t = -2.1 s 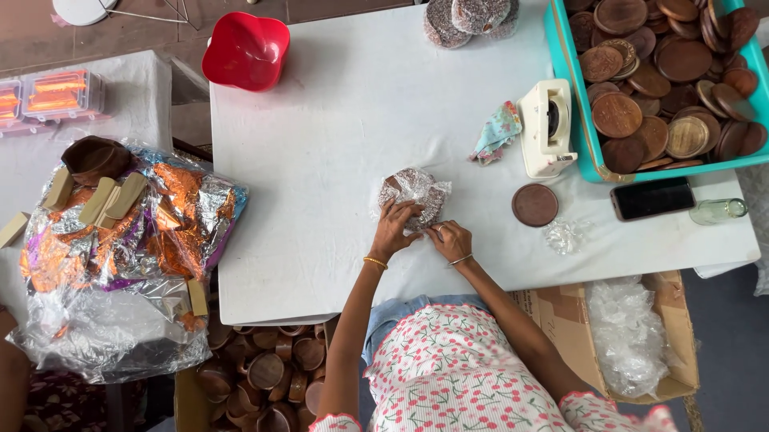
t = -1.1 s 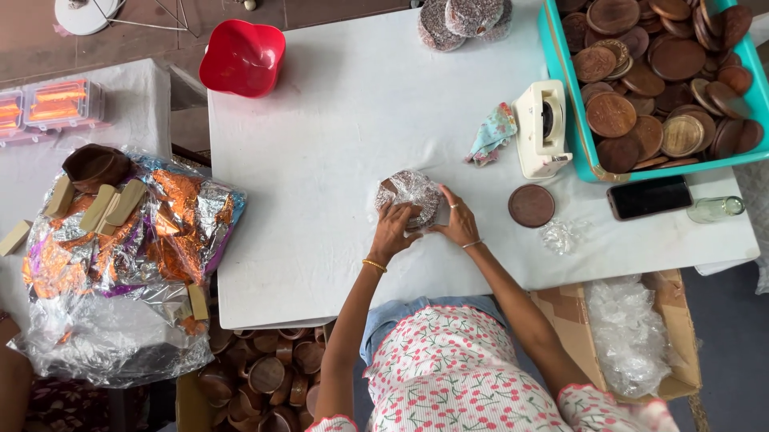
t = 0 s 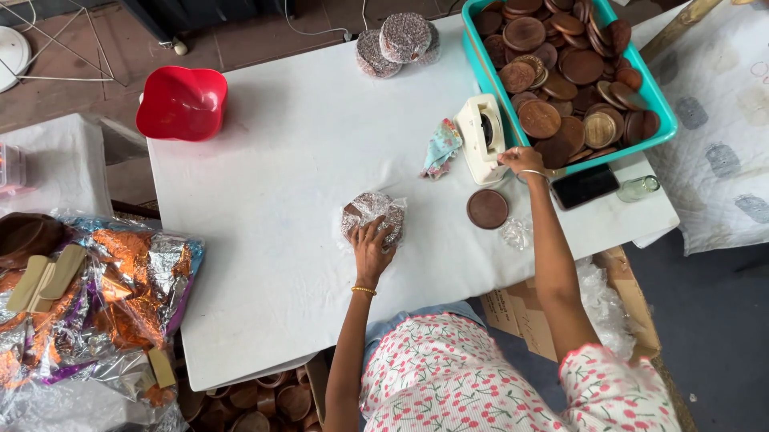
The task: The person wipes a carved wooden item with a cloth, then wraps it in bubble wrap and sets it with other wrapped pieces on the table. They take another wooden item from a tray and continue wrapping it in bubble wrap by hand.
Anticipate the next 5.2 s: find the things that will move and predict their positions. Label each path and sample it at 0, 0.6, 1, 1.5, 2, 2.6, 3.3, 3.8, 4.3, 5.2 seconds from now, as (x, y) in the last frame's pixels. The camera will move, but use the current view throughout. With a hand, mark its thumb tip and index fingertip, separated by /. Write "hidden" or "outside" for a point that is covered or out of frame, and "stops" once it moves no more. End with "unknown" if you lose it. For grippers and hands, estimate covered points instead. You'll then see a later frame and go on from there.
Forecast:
left hand: (393, 246)/(392, 229) (393, 247)/(391, 228) (393, 248)/(390, 228) (394, 245)/(389, 226) (395, 245)/(391, 226) (396, 245)/(391, 227) (396, 248)/(392, 227) (396, 246)/(390, 227) (392, 257)/(389, 225) (382, 236)/(378, 228)
right hand: (499, 155)/(507, 156) (499, 169)/(500, 173) (494, 191)/(497, 189) (407, 266)/(409, 262) (399, 248)/(404, 243) (403, 248)/(409, 235) (406, 206)/(422, 203) (395, 244)/(399, 193) (425, 201)/(435, 181) (384, 247)/(387, 236)

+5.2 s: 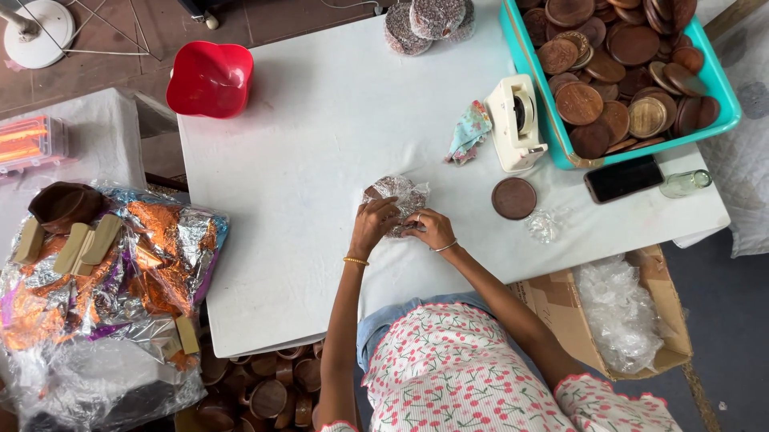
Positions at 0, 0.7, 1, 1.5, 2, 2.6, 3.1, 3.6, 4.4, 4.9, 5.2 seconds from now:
left hand: (399, 222)/(396, 214) (392, 225)/(390, 222) (394, 222)/(389, 216) (391, 222)/(387, 210) (401, 212)/(395, 208) (403, 217)/(384, 175) (403, 223)/(389, 173) stops
right hand: (401, 233)/(405, 222) (402, 236)/(398, 214) (401, 228)/(398, 214) (430, 216)/(429, 206) (468, 193)/(468, 184) (539, 136)/(546, 139) (542, 149)/(547, 157) (549, 153)/(551, 154) (470, 195)/(471, 194) (398, 219)/(404, 214) (397, 221)/(407, 213)

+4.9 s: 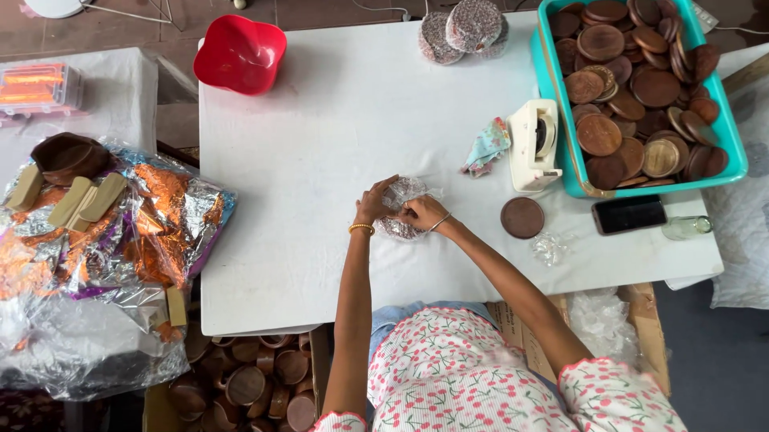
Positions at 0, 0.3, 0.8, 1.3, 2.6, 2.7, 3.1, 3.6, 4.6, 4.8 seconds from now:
round wooden coaster in bubble wrap: (405, 209) (404, 209) (403, 207) (399, 209) (402, 235) (403, 234) (408, 240) (407, 241) (402, 234) (404, 234)
left hand: (397, 220)/(397, 177) (398, 219)/(396, 176) (398, 220)/(396, 176) (402, 220)/(394, 176) (361, 218)/(356, 212) (364, 217)/(362, 210) (378, 217)/(382, 211) (383, 216)/(376, 193) (377, 209)/(383, 202) (374, 208)/(383, 203)
right hand: (399, 220)/(405, 216) (397, 222)/(408, 216) (396, 223)/(424, 203) (403, 212)/(423, 209) (405, 212)/(419, 186) (397, 217)/(405, 183) (398, 196)/(402, 196) (401, 192)/(399, 200) (406, 202)/(404, 192) (418, 198)/(417, 183)

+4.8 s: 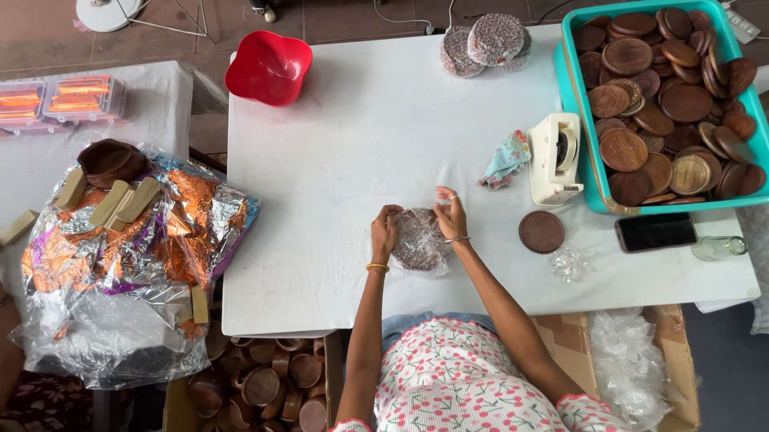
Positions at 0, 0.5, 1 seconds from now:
right hand: (434, 205)/(434, 190) (416, 218)/(413, 209) (410, 216)/(409, 211)

